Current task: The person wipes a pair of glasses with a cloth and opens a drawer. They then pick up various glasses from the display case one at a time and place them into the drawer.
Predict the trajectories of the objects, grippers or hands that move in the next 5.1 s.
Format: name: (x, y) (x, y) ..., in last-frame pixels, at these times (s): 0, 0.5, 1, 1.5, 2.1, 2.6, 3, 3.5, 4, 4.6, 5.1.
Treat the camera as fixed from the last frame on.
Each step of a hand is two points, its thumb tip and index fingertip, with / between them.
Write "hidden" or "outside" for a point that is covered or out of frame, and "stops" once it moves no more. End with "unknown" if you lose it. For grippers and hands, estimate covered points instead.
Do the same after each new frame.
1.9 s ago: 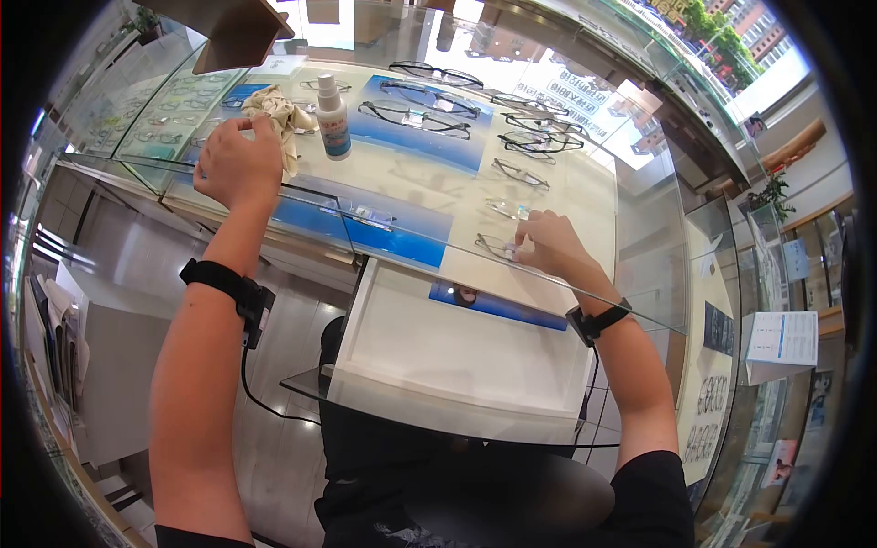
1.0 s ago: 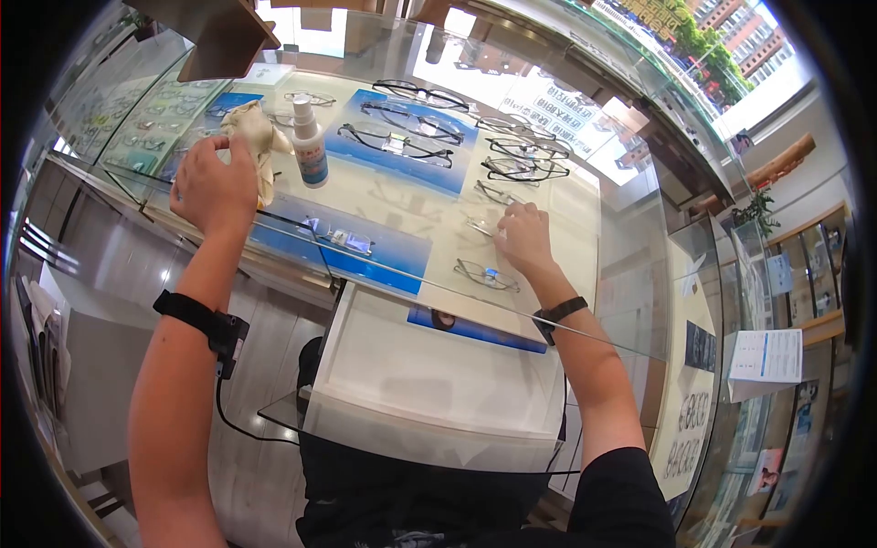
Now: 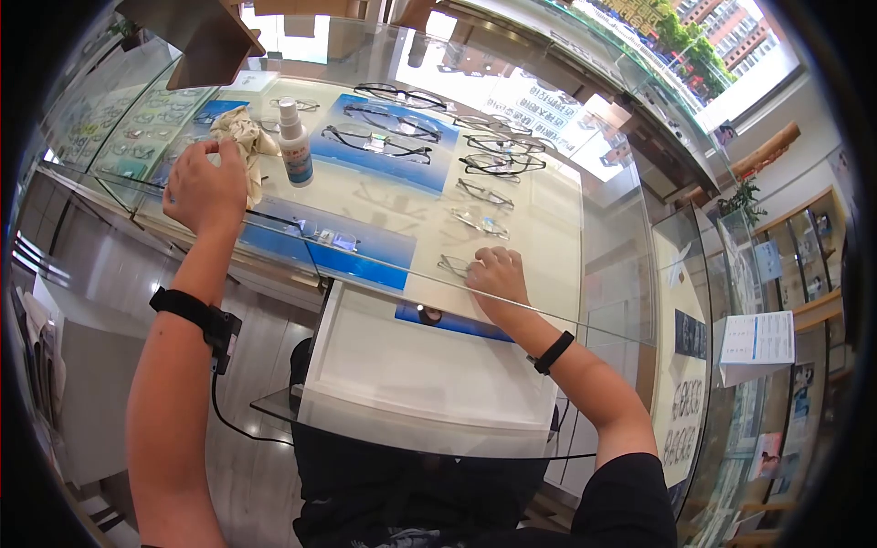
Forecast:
dark-framed glasses with tag: (502, 164) (502, 164) (502, 164) (498, 165) (494, 221) (412, 323) (397, 214) stops
dark-framed glasses with tag: (504, 145) (504, 145) (504, 145) (501, 148) (497, 201) (416, 314) (404, 199) (406, 190) (421, 163) stops
right hand: (471, 280)/(474, 273) (469, 265)/(474, 255) (454, 320)/(477, 311) (513, 168)/(519, 161) (516, 225)/(519, 222) (428, 325)/(431, 322) (405, 216)/(407, 216) (405, 204)/(410, 207) (412, 175)/(420, 175) (409, 179)/(417, 178) (411, 186)/(416, 185)

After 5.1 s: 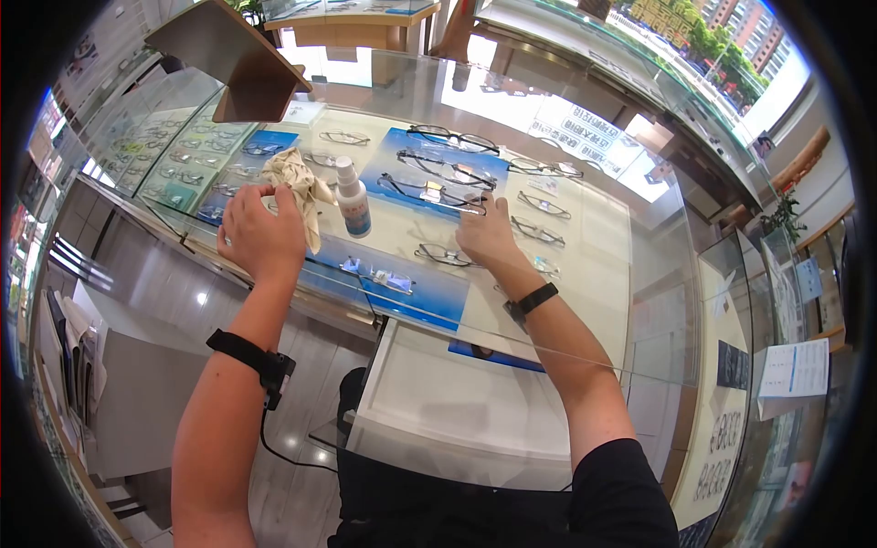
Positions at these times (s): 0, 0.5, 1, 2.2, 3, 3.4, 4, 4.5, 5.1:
thin metal-framed glasses: (545, 169) (545, 169) (545, 169) (545, 169) (500, 204) (436, 385) (489, 186) (487, 170) (486, 172)
right hand: (465, 227)/(469, 225) (450, 256)/(456, 254) (449, 252)/(456, 253) (505, 305)/(497, 302) (537, 223)/(525, 217) (460, 413)/(459, 398) (467, 207)/(490, 182) (458, 187)/(481, 178) (455, 188)/(476, 182)

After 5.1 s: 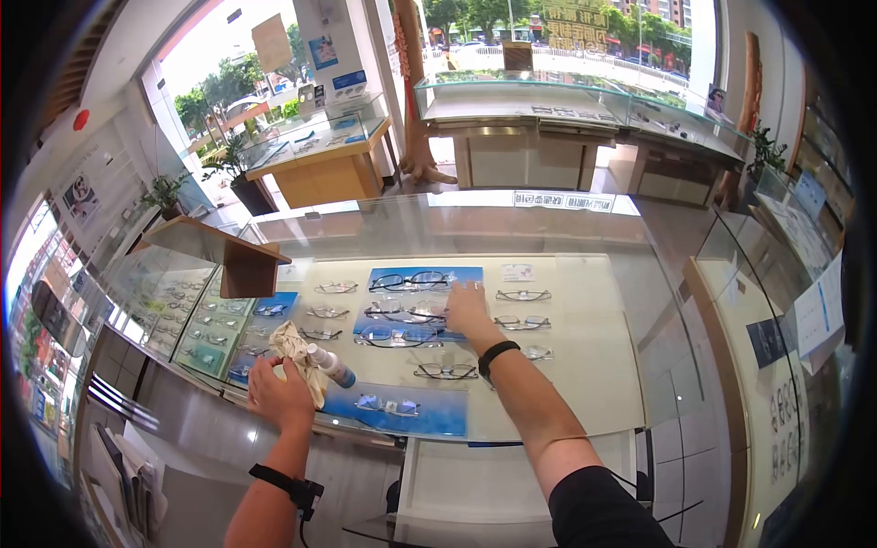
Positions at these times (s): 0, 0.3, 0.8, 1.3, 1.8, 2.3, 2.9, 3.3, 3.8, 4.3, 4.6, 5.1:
dark-framed glasses with tag: (397, 338) (397, 338) (397, 338) (397, 338) (397, 338) (397, 338) (397, 336) (391, 421) (432, 482) (399, 380) (369, 361) (365, 370)
dark-framed glasses with tag: (407, 314) (407, 314) (407, 314) (407, 314) (407, 314) (407, 314) (401, 316) (395, 406) (432, 473) (401, 368) hidden hidden
left hand: (285, 362)/(277, 364) (286, 362)/(278, 364) (288, 361)/(278, 363) (284, 357)/(280, 362) (270, 351)/(258, 352) (277, 350)/(254, 346) stops
right hand: (435, 312)/(454, 298) (434, 310)/(454, 297) (402, 365)/(406, 369) (405, 503)/(431, 500) (403, 394)/(435, 399) (402, 351)/(426, 348) (400, 340)/(410, 338) (402, 426)/(416, 418) (444, 485)/(453, 482) (397, 381)/(401, 380) (379, 360)/(379, 358) (378, 363)/(379, 359)

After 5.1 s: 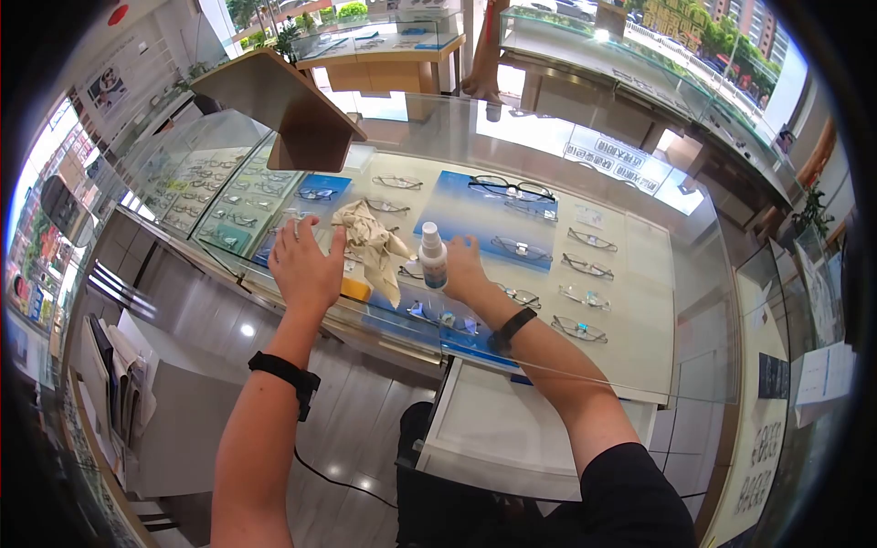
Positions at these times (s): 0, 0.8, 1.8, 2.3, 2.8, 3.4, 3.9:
dark-framed glasses with tag: (422, 275) (439, 272) (431, 272) (427, 272) (429, 283) stops
right hand: (441, 270)/(441, 266) (450, 240)/(455, 233) (437, 270)/(435, 265) (441, 267)/(437, 263) (444, 324)/(454, 317) (446, 313)/(449, 316) (466, 349)/(464, 346)

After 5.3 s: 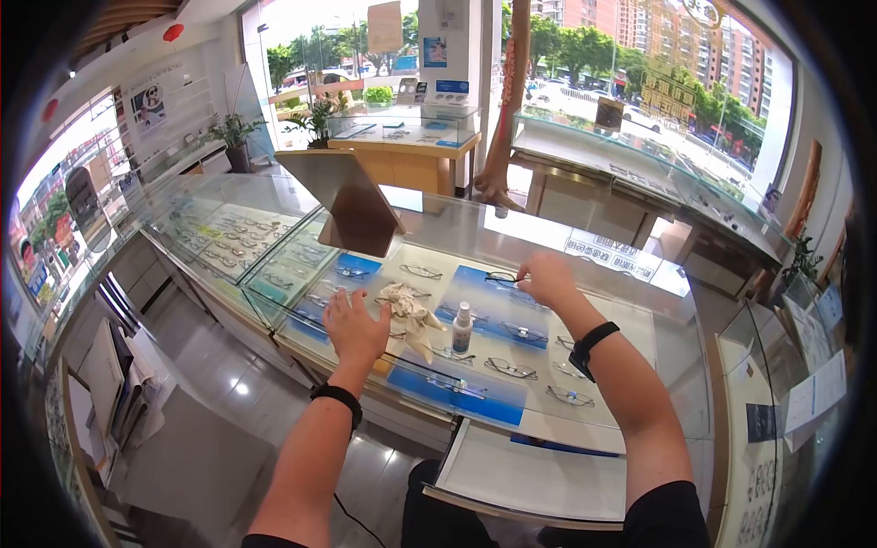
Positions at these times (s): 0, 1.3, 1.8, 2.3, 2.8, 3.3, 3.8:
thick black-framed glasses: (515, 281) (491, 351) (484, 289) stops
right hand: (523, 286)/(523, 283) (495, 358)/(498, 356) (489, 293)/(487, 293) (487, 281)/(486, 283) (485, 286)/(485, 286) (476, 295)/(476, 296) (453, 310)/(457, 310)

